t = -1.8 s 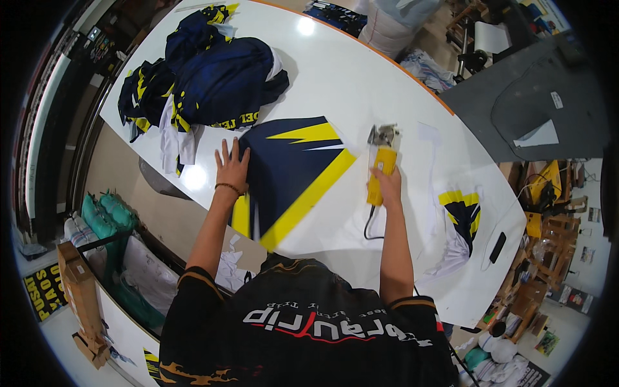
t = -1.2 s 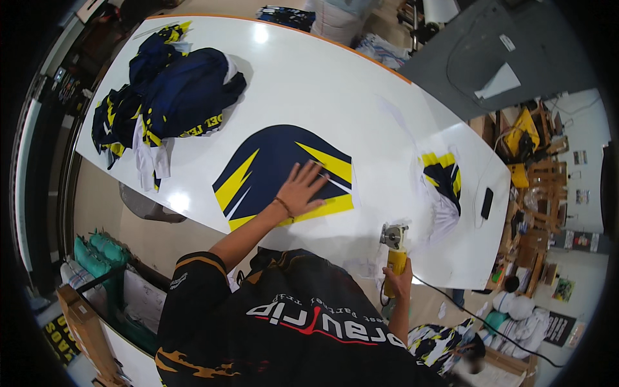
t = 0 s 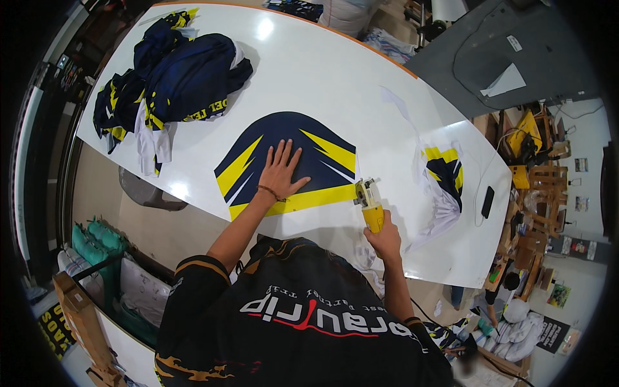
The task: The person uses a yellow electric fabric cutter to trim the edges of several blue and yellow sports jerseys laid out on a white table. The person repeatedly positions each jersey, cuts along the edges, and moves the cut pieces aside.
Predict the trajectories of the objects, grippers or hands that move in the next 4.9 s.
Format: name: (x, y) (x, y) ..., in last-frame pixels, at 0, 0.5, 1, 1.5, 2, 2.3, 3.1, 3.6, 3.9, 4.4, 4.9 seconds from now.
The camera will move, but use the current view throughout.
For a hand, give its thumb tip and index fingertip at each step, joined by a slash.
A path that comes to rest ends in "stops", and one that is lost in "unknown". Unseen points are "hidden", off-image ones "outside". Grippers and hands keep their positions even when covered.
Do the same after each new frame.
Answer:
yellow electric fabric cutter: (371, 210) (372, 191) (373, 157) (395, 200) (410, 220) (410, 229) (428, 267) (418, 281) (412, 279) (432, 262) (425, 275)
navy and yellow sleeve panel: (286, 163) (286, 163) (286, 163) (234, 151) (124, 51) (91, 76) hidden hidden hidden hidden hidden
long white fabric strip: (399, 108) (399, 108) (399, 108) (399, 108) (399, 108) (399, 108) (399, 108) (399, 108) (399, 108) (381, 220) hidden
left hand: (308, 179)/(298, 149) (308, 180)/(298, 150) (309, 178)/(296, 147) (207, 131)/(207, 129) (108, 40)/(107, 40) (91, 51)/(78, 53) (351, 189)/(351, 150) (360, 268)/(371, 260) (394, 185)/(409, 168) (334, 284)/(346, 278) (391, 192)/(403, 178)
right hand: (368, 229)/(381, 216) (366, 210)/(381, 197) (366, 174)/(382, 162) (388, 210)/(392, 203) (403, 229)/(408, 224) (401, 239)/(406, 235) (416, 271)/(423, 268) (407, 286)/(415, 281) (402, 283)/(409, 280) (422, 267)/(426, 265) (414, 278)/(420, 276)

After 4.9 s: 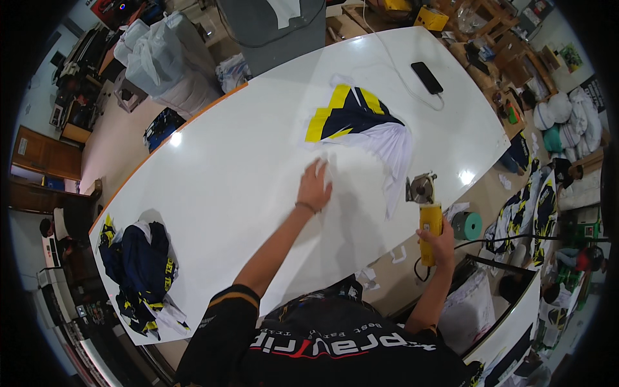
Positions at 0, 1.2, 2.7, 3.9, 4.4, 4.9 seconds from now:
yellow electric fabric cutter: (429, 216) (411, 204) (358, 167) (383, 247) (368, 258) (364, 251)
navy and yellow sleeve panel: (354, 117) (287, 154) (269, 226) stops
left hand: (330, 184)/(325, 164) (329, 178)/(326, 162) (264, 273)/(261, 257) (263, 254)/(232, 242) unknown
right hand: (419, 231)/(428, 219) (405, 218)/(410, 208) (353, 179)/(358, 175) (375, 260)/(385, 247) (367, 276)/(379, 255) (364, 269)/(375, 249)

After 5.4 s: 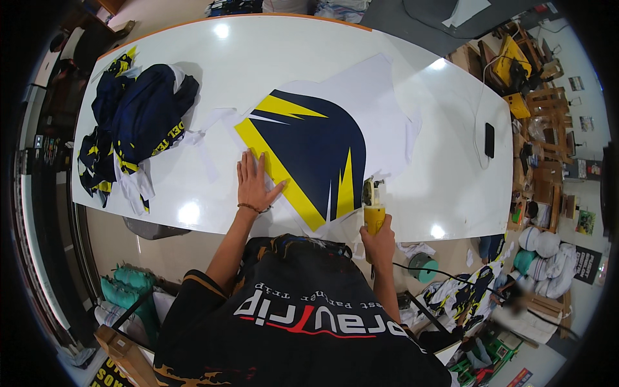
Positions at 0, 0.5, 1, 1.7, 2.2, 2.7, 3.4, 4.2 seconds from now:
yellow electric fabric cutter: (373, 214) (383, 185) (386, 156) (374, 121) (352, 101) (309, 89) (418, 148) (404, 257)
navy and yellow sleeve panel: (308, 153) (308, 153) (308, 153) (308, 153) (308, 153) (308, 153) (309, 151) (334, 180)
left hand: (284, 182)/(261, 153) (282, 182)/(259, 154) (280, 183)/(258, 156) (282, 184)/(257, 161) (283, 185)/(258, 163) (284, 183)/(261, 161) (314, 143)/(285, 121) (297, 192)/(305, 152)
right hand: (364, 227)/(382, 219) (374, 201)/(391, 191) (384, 175)/(396, 161) (382, 137)/(384, 116) (365, 113)/(358, 91) (325, 99)/(318, 80) (410, 157)/(415, 150) (392, 263)/(402, 259)

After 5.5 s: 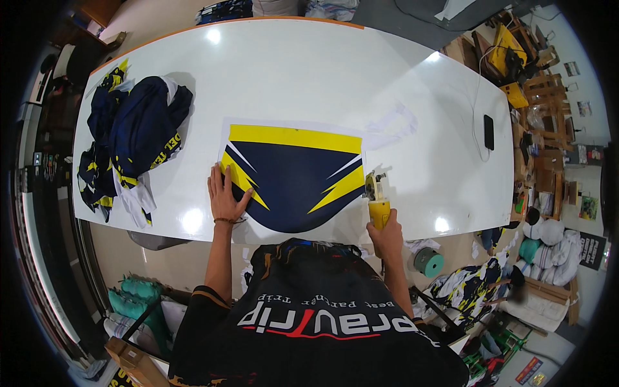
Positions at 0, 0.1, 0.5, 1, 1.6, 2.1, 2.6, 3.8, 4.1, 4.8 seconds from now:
yellow electric fabric cutter: (378, 206) (378, 201) (379, 175) (386, 148) (441, 209) (383, 239) (400, 243) (373, 234) (375, 220) (378, 163)
navy and yellow sleeve panel: (295, 176) (295, 176) (295, 176) (295, 176) (277, 157) (316, 148) stops
right hand: (371, 223)/(387, 217) (371, 218)/(387, 211) (372, 192)/(388, 184) (379, 162)/(394, 155) (430, 216)/(438, 213) (376, 255)/(390, 246) (388, 256)/(405, 252) (363, 249)/(382, 241) (365, 237)/(383, 230) (370, 180)/(388, 171)

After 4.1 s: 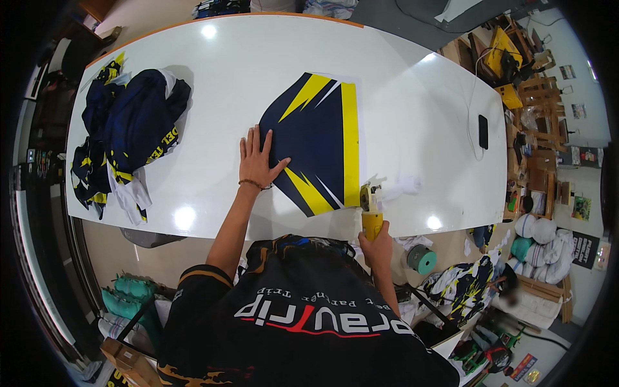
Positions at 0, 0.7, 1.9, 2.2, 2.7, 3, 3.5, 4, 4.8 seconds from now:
yellow electric fabric cutter: (371, 216) (374, 155) (379, 136) (389, 184) (353, 193) (349, 185) (340, 173) (331, 140) (380, 163)
navy and yellow sleeve panel: (312, 142) (312, 142) (230, 149) (243, 147) (253, 148) (252, 147) (252, 147) (252, 147) (163, 175)
left hand: (288, 160)/(268, 129) (288, 162)/(269, 132) (242, 128)/(233, 103) (312, 161)/(304, 133) (274, 161)/(257, 139) (276, 161)/(258, 139) unknown
right hand: (362, 233)/(379, 226) (367, 177)/(385, 168) (372, 152)/(382, 146) (381, 200)/(392, 189) (355, 209)/(369, 197) (352, 200)/(367, 188) (348, 188)/(363, 175) (340, 156)/(357, 144) (385, 165)/(389, 160)

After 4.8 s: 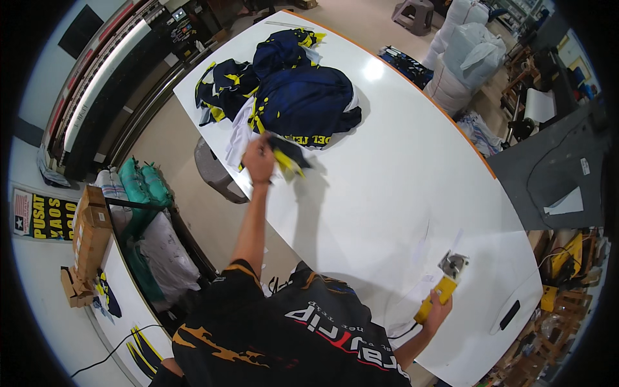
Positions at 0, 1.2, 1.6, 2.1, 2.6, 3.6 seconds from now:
yellow electric fabric cutter: (443, 287) (449, 361) (455, 338) (480, 322) stops
large navy jersey panel with yellow lettering: (305, 104) (305, 104) (305, 104) (313, 103) (324, 124) (501, 287)
left hand: (262, 145)/(264, 137) (378, 344)/(399, 337) (386, 314)/(392, 306) (304, 137)/(288, 132) (365, 192)/(367, 192) (355, 181)/(353, 157)
right hand: (435, 290)/(439, 288) (435, 359)/(436, 362) (448, 336)/(445, 335) (476, 316)/(481, 323) (399, 258)/(411, 248) (521, 301)/(519, 285)

